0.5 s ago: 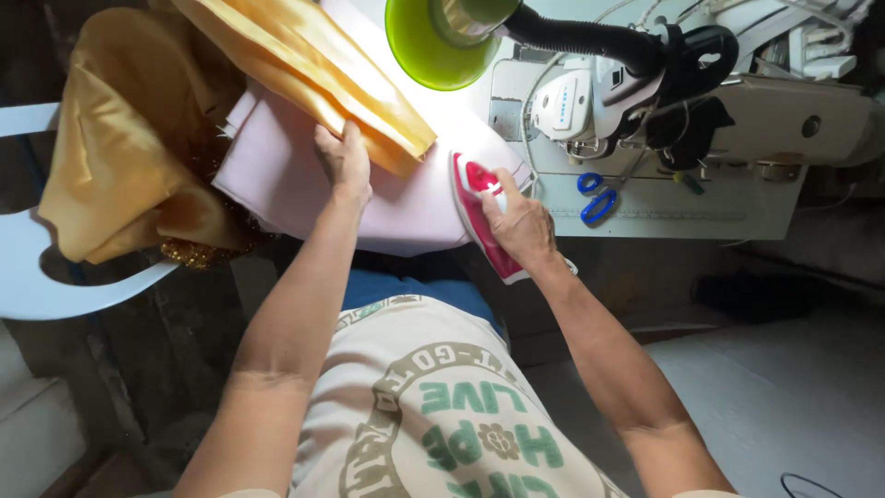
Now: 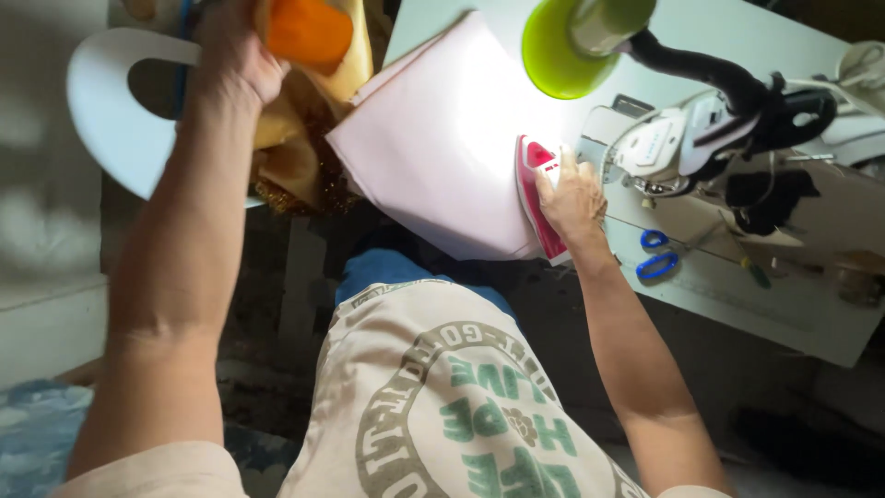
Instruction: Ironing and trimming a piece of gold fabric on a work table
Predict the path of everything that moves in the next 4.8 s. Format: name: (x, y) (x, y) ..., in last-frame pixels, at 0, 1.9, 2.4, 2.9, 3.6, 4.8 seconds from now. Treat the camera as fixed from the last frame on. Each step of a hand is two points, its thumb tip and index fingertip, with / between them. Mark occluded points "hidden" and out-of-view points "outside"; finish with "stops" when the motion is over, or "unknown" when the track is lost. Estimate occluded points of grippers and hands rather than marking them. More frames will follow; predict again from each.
gold satin fabric strip: (312, 36) outside hidden hidden hidden hidden
gold satin fabric strip: hidden hidden hidden (366, 19) (406, 96) (394, 95)
right hand: (536, 173)/(560, 151) (508, 200)/(524, 194) (441, 153)/(439, 133) (485, 195)/(476, 189) (461, 217)/(460, 219) (508, 231)/(506, 231)

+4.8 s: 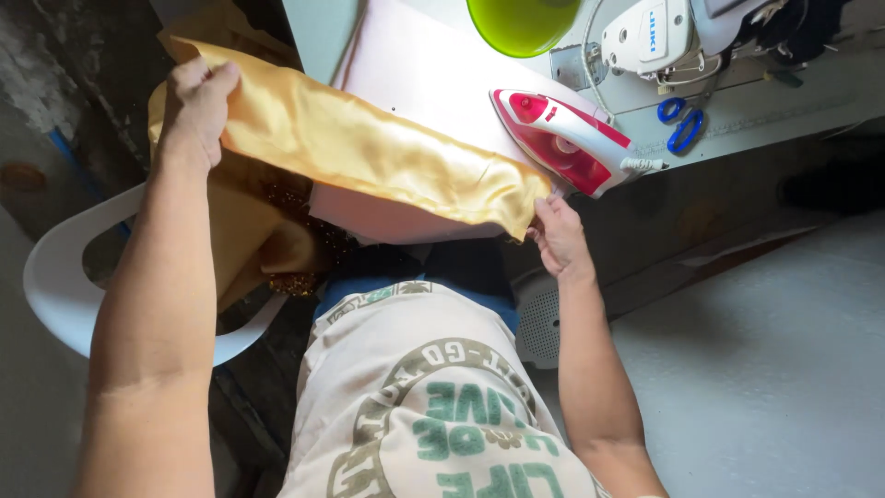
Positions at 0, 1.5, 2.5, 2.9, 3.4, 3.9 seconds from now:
gold satin fabric strip: (357, 145) (318, 113) stops
left hand: (227, 72)/(209, 92) (464, 237)/(476, 187) (463, 238)/(478, 193) (461, 235)/(479, 196) (480, 236)/(481, 189) (456, 223)/(452, 172)
right hand: (536, 199)/(534, 200) (494, 199)/(511, 166) (483, 188)/(484, 186) (490, 180)/(489, 184) (488, 179)/(492, 182) (481, 203)/(483, 182)

